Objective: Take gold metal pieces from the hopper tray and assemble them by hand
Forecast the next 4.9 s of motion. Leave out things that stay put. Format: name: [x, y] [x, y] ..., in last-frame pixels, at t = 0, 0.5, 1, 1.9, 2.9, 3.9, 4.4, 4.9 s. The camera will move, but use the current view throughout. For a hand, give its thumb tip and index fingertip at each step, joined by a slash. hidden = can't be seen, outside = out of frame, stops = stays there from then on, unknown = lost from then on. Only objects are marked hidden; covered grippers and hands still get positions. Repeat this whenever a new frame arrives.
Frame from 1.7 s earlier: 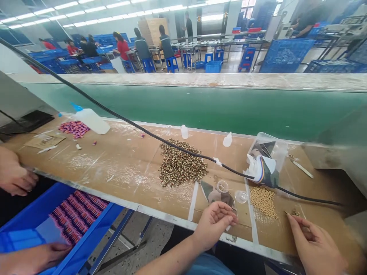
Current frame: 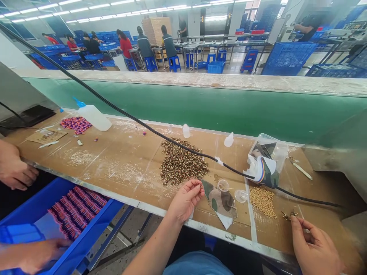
small gold metal piece: [201, 184] [218, 197] stops
thin wooden toothpick: hidden [243, 201] [226, 189] [228, 195] [227, 196] [227, 190] [229, 191] [227, 196]
left hand: [202, 187]/[199, 184] [217, 197]/[214, 196] stops
right hand: [294, 218]/[294, 221] [248, 207]/[245, 202] [230, 191]/[228, 192] [236, 196]/[233, 200] [235, 198]/[232, 200] [232, 190]/[230, 190] [237, 192]/[235, 194] [235, 197]/[232, 199]

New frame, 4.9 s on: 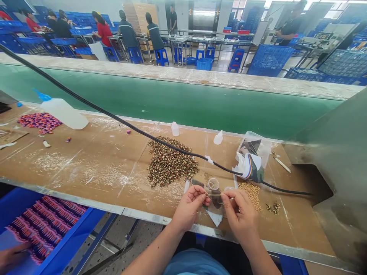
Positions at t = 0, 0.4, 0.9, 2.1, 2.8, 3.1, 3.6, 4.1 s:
small gold metal piece: [207, 195] [207, 195] [206, 195] [207, 196] [207, 196] [212, 201] [218, 204] [219, 204]
small tan bead: hidden hidden hidden hidden [247, 203] [240, 205] [222, 205] [223, 205]
left hand: [207, 195]/[204, 194] [207, 195]/[204, 194] [207, 195]/[203, 193] [209, 197]/[204, 195] [209, 197]/[203, 195] [214, 201]/[209, 200] [218, 204]/[214, 203] [219, 204]/[214, 203]
right hand: [225, 195]/[222, 197] [225, 196]/[223, 198] [223, 191]/[219, 187] [253, 206]/[247, 206] [251, 205]/[247, 206] [243, 207]/[240, 209] [226, 207]/[223, 207] [227, 209]/[223, 208]

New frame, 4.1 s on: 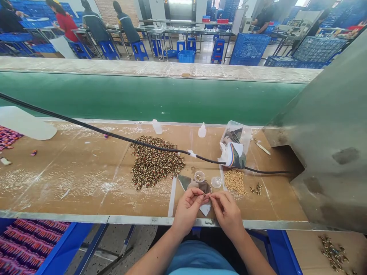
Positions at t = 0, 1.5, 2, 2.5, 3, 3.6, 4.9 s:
left hand: [205, 196]/[202, 195] [204, 197]/[202, 196] [206, 197]/[203, 197] [207, 198]/[203, 198] [208, 198]/[203, 198] [207, 198]/[203, 198] [208, 201]/[207, 200]

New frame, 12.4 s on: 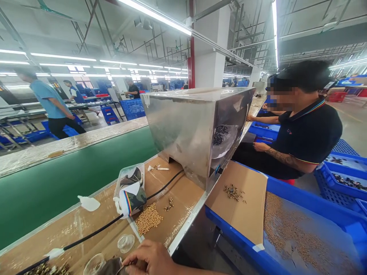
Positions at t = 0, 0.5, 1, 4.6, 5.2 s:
right hand: outside/[121, 271] [139, 266]/[133, 267] [174, 202]/[173, 199] unknown

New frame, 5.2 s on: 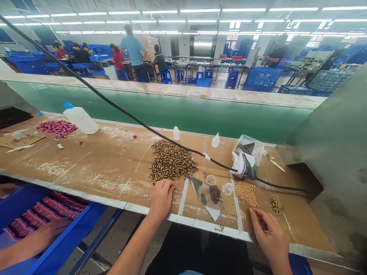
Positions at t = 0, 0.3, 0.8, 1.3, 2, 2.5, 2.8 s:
small gold metal piece: hidden [174, 185] [207, 187] [206, 191] stops
thin wooden toothpick: hidden hidden [215, 181] [212, 181] [218, 185] [214, 190] [214, 189]
left hand: [172, 186]/[173, 189] [174, 186]/[174, 187] [205, 189]/[202, 187] [205, 190]/[205, 190] stops
right hand: [252, 212]/[251, 211] [246, 208]/[244, 206] [219, 178]/[220, 182] [215, 178]/[215, 182] [225, 184]/[225, 187] [222, 188]/[222, 191] [221, 187]/[222, 191]

